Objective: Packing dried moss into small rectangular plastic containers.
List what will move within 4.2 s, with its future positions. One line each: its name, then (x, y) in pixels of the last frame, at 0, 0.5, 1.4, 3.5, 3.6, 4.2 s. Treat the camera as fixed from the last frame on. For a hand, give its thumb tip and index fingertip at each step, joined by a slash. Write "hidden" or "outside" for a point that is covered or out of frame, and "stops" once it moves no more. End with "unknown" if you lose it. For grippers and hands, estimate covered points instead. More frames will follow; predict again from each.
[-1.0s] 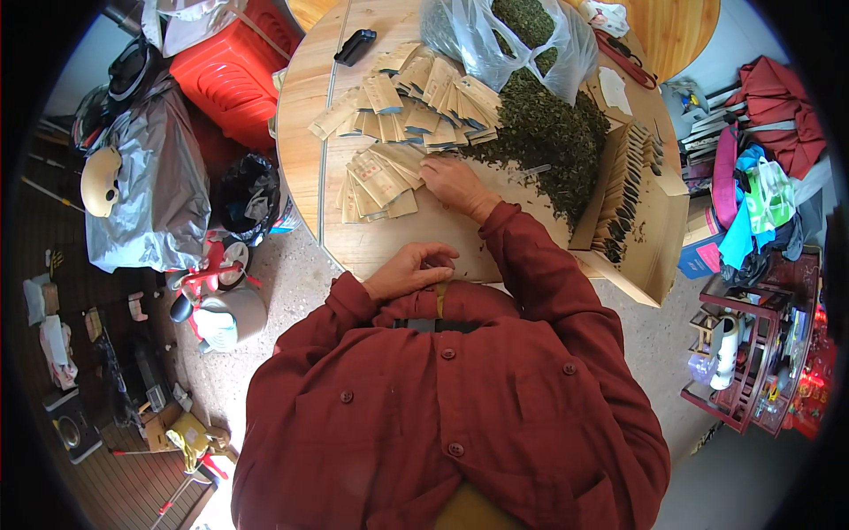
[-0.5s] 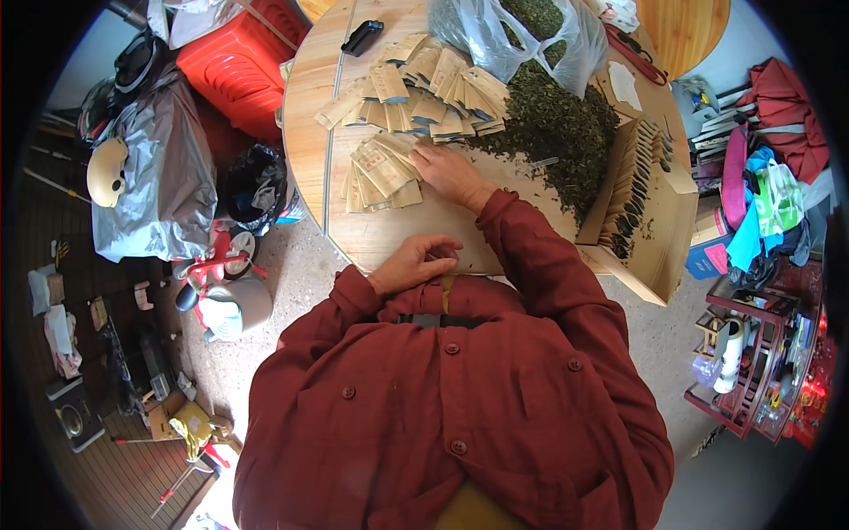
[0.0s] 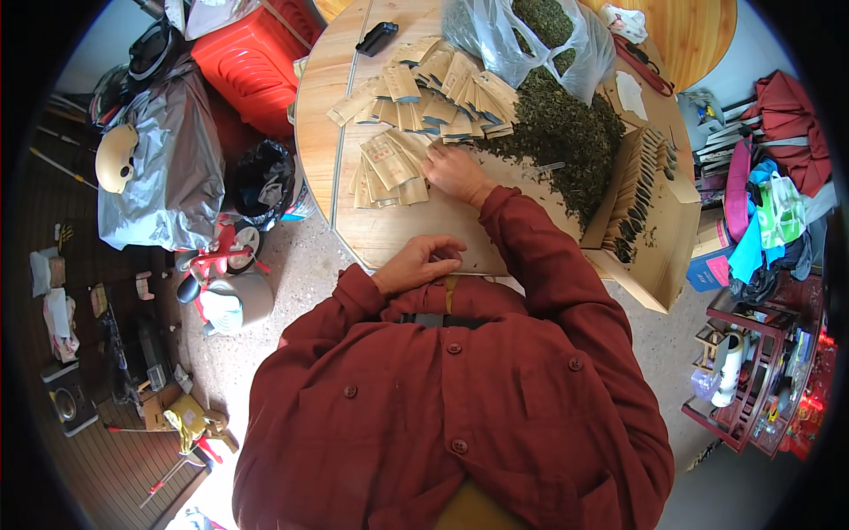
small kraft paper pouch: (411, 150) (412, 149) (474, 213) (484, 208) (483, 207) (479, 213)
left hand: (457, 265)/(463, 252) (456, 270)/(462, 257) (461, 219)/(475, 176) (484, 232)/(477, 197) stops
right hand: (432, 170)/(436, 166) (428, 164)/(430, 157) (493, 205)/(491, 214) (547, 170)/(542, 175) (547, 168)/(542, 174) (552, 180)/(546, 180)

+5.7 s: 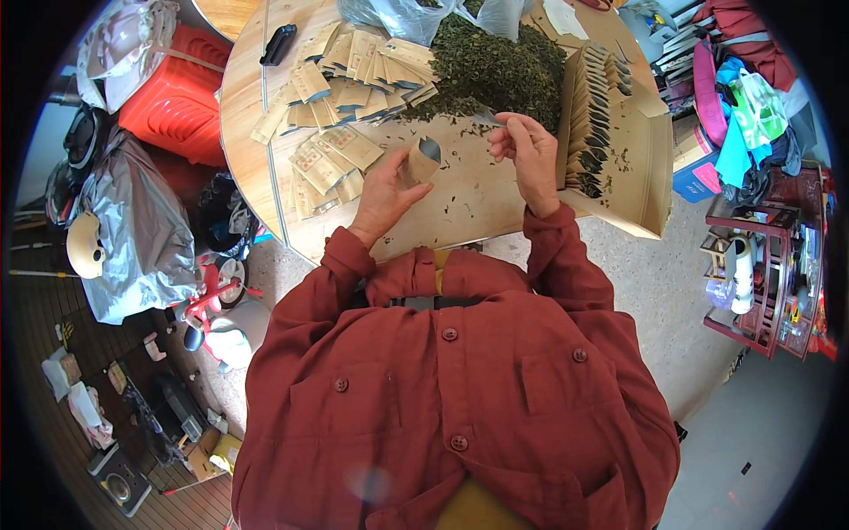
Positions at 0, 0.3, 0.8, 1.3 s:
clear plastic scoop: (482, 115) (465, 141) (479, 146) (491, 151)
right hand: (514, 120)/(498, 118) (505, 138)/(486, 139) (463, 160)/(455, 150) (499, 150)/(497, 160)

